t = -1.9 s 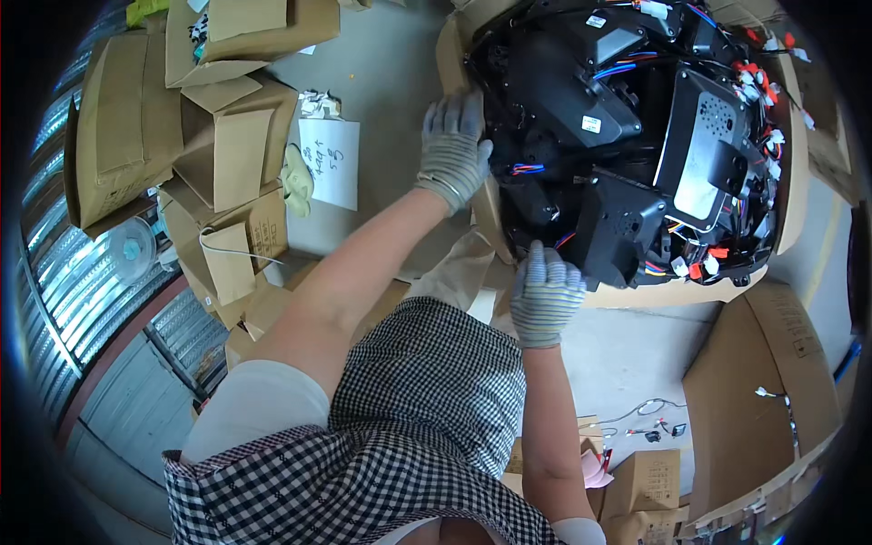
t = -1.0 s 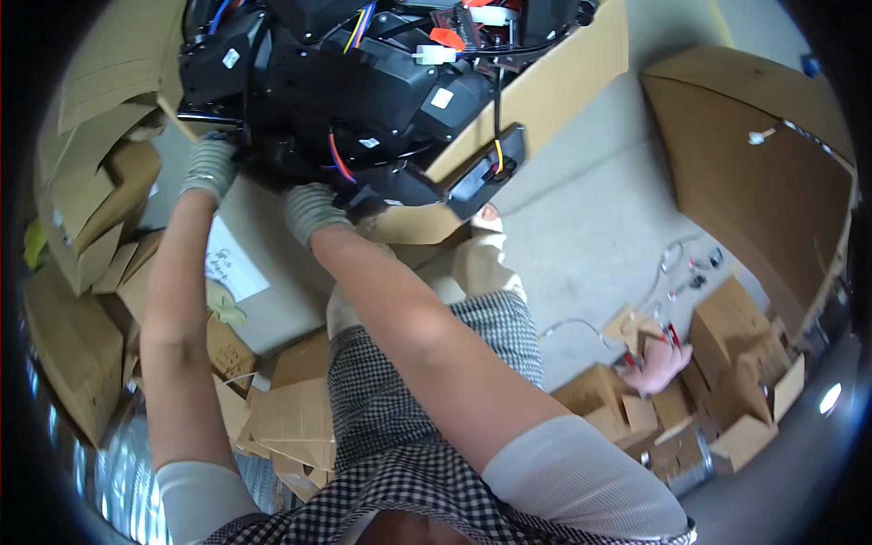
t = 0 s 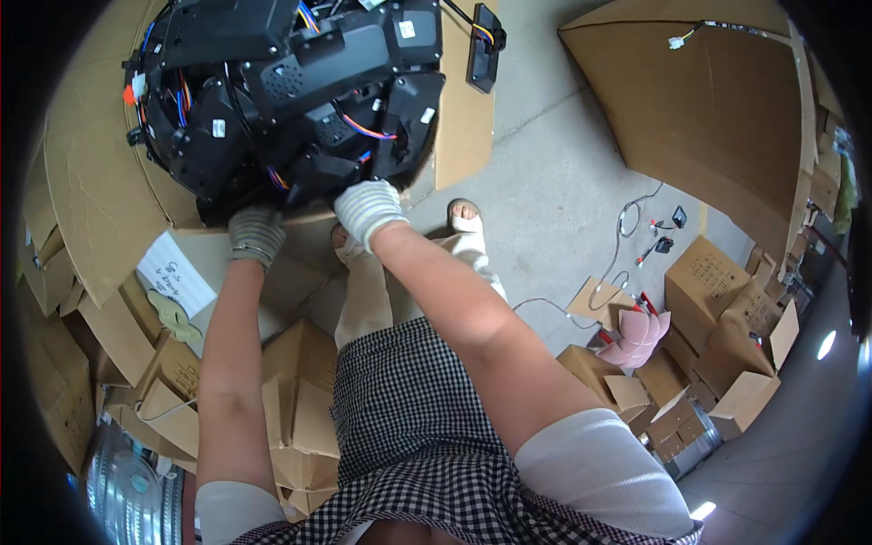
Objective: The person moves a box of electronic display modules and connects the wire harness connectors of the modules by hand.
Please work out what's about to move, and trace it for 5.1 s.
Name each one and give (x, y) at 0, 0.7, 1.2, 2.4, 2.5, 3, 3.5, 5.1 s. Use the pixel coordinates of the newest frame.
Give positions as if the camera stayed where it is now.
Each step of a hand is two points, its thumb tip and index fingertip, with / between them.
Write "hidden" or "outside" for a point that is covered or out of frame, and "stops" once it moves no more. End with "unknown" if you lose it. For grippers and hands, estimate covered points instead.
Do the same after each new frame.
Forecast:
cardboard box full of display modules: (293, 102) (369, 176) (424, 268) (437, 306) (426, 307) (400, 300) (406, 311) (543, 345)
left hand: (277, 223)/(274, 207) (388, 244)/(382, 242) (415, 328)/(412, 326) (468, 384)/(461, 379) (462, 386)/(455, 382) (445, 391)/(440, 390) (451, 393)/(447, 384) unknown
right hand: (354, 210)/(351, 211) (456, 203)/(452, 199) (474, 314)/(471, 309) (533, 382)/(530, 377) (551, 368)/(550, 365) (623, 324)/(633, 308) (572, 361)/(572, 357) (551, 356)/(545, 350)

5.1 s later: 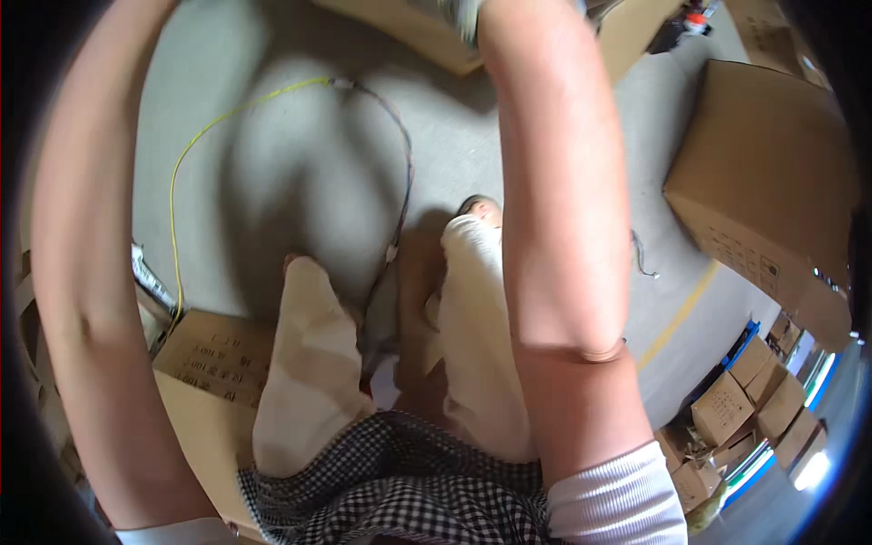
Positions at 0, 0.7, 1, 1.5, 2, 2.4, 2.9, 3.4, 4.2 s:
cardboard box full of display modules: (436, 27) outside outside outside outside outside stops
long multicolored test cable: (403, 204) (403, 204) (403, 204) (403, 204) (618, 356) (588, 405) hidden hidden (543, 539)
right hand: (452, 1)/outside (443, 267)/(430, 259) (499, 315)/(491, 287) (554, 234)/(571, 238) (618, 287)/(610, 271) (559, 353)/(550, 334) (539, 284)/(552, 265) (423, 328)/(443, 287) (624, 520)/(620, 467)

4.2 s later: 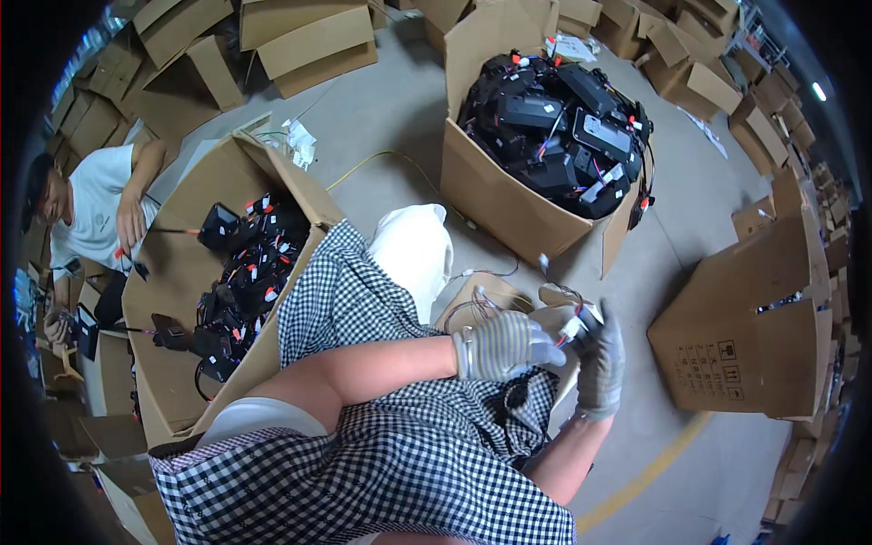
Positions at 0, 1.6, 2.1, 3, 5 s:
cardboard box full of display modules: (545, 143) (545, 143) (545, 143) (545, 143) (536, 179)
stool with pink cushion: hidden (408, 431) (492, 383) hidden hidden
long multicolored test cable: (552, 300) (550, 312) (619, 330) hidden hidden
left hand: (540, 361)/(558, 358) (433, 399)/(428, 404) (506, 387)/(490, 383) (461, 247)/(451, 229) (534, 163)/(527, 157)
right hand: (606, 321)/(593, 303) (689, 311)/(679, 305) (743, 304)/(734, 294) (540, 371)/(539, 372) (668, 218)/(666, 210)

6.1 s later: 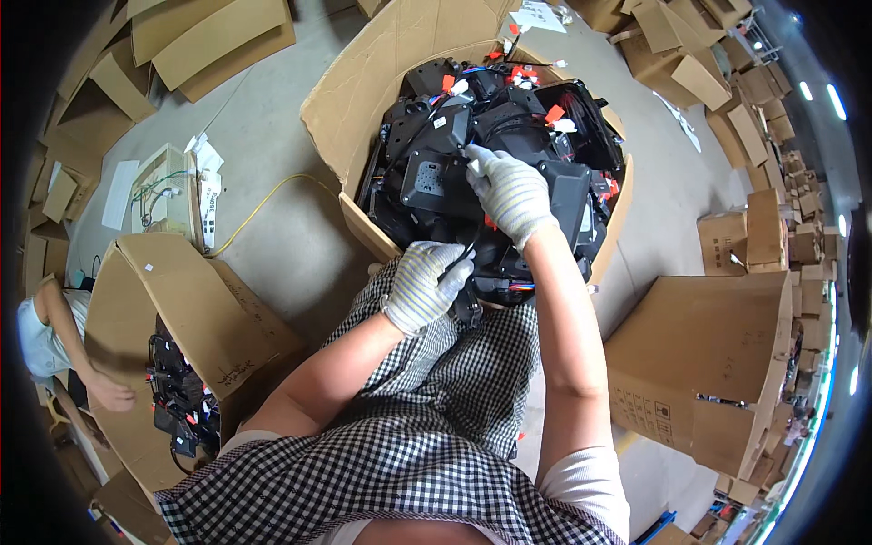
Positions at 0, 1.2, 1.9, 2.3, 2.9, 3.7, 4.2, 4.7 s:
long multicolored test cable: hidden (526, 361) (497, 486) (493, 491) (495, 483) hidden hidden hidden
black display module with wire harness: (467, 302) hidden (450, 277) (450, 291) (452, 292) (464, 305) (484, 322) (478, 321)
black display module with wire harness: (515, 132) (515, 132) (515, 132) (515, 132) (515, 132) (550, 170) (550, 156) (562, 148)
left hand: (468, 266)/(464, 251) (449, 402)/(459, 351) (443, 415)/(461, 393) (432, 431)/(437, 412) (433, 428)/(436, 411) (450, 399)/(457, 399) (449, 369)/(456, 351) (475, 363)/(509, 336)
right hand: (478, 172)/(476, 156) (510, 374)/(504, 358) (467, 428)/(462, 433) (446, 429)/(444, 432) (446, 424)/(444, 424) (490, 183)/(501, 190) (528, 248)/(532, 258) (486, 373)/(482, 354)

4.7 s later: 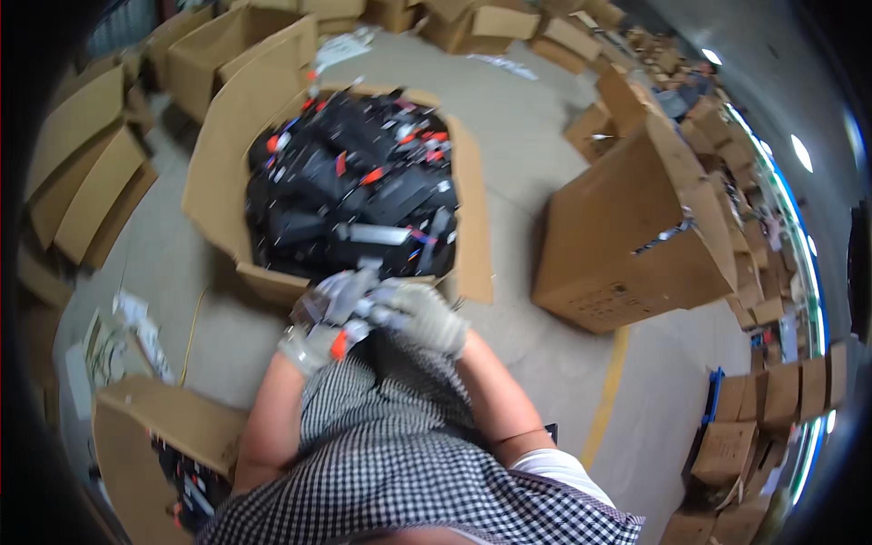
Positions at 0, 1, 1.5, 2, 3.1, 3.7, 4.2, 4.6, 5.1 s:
black display module with wire harness: (360, 287) (353, 293) (352, 290) (363, 294) hidden (333, 291) (325, 291) (303, 289) (319, 291)
black display module with wire harness: (352, 136) (295, 165) (295, 156) (290, 153) (276, 168) (274, 159) (241, 149) (241, 250) (257, 331)
black display module with wire harness: (356, 248) (356, 248) (356, 248) (356, 248) (356, 248) (356, 248) (357, 244) (365, 264) (360, 267)
left hand: (369, 316)/(378, 279) (343, 314)/(358, 312) (334, 305)/(350, 316) (338, 308)/(343, 282) (361, 305)/(365, 301) (377, 311)/(386, 322) (308, 263)/(310, 251) (367, 346)/(373, 297) (370, 355)/(380, 325)
right hand: (377, 316)/(370, 306) (367, 318)/(372, 338) (363, 317)/(367, 338) (371, 207)/(365, 223) (375, 309)/(384, 317) (385, 316)/(398, 329) (411, 299)/(419, 311) (375, 377)/(377, 370) (401, 338)/(409, 355)

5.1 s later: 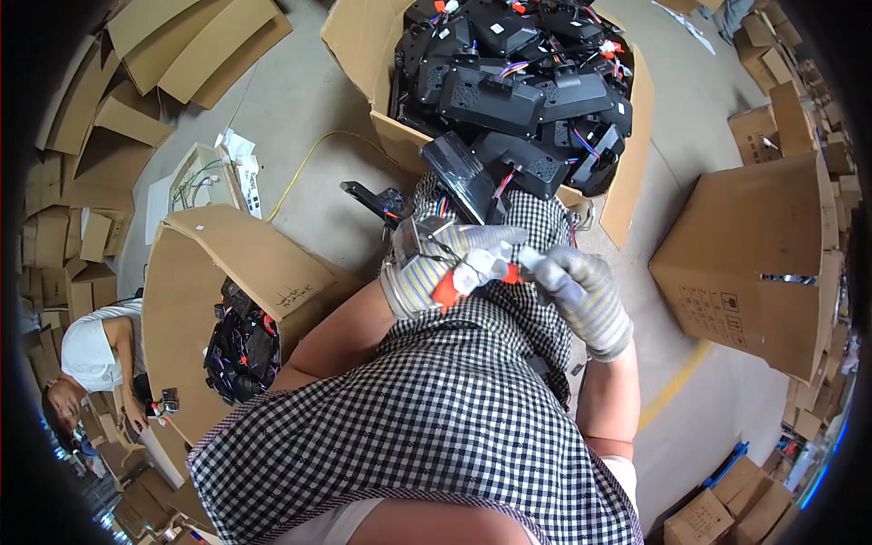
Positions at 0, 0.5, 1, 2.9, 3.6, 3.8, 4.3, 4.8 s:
long multicolored test cable: (580, 218) (579, 214) (583, 216) (582, 244) (596, 253) (596, 256) (583, 225) (594, 224)
black display module with wire harness: (371, 202) (396, 207) (384, 217) hidden hidden hidden (391, 202) (400, 217)
black display module with wire harness: (520, 163) (520, 162) (497, 150) hidden hidden hidden (490, 152) (481, 161)
black display module with wire harness: (490, 101) (490, 101) (490, 101) (459, 90) (530, 198) (554, 198) (547, 189) (549, 199)
left hand: (493, 268)/(518, 238) (490, 294)/(503, 290) (493, 301)/(508, 293) (431, 247)/(445, 221) (411, 143)/(434, 130) (438, 176)/(451, 159) (441, 237)/(449, 226) (433, 277)/(449, 277)
right hand: (542, 266)/(538, 286) (505, 293)/(501, 309) (520, 170)/(526, 162) (488, 94)/(481, 95) (488, 257)/(484, 246) (511, 247)/(504, 237) (500, 260)/(501, 261) (470, 315)/(463, 308)

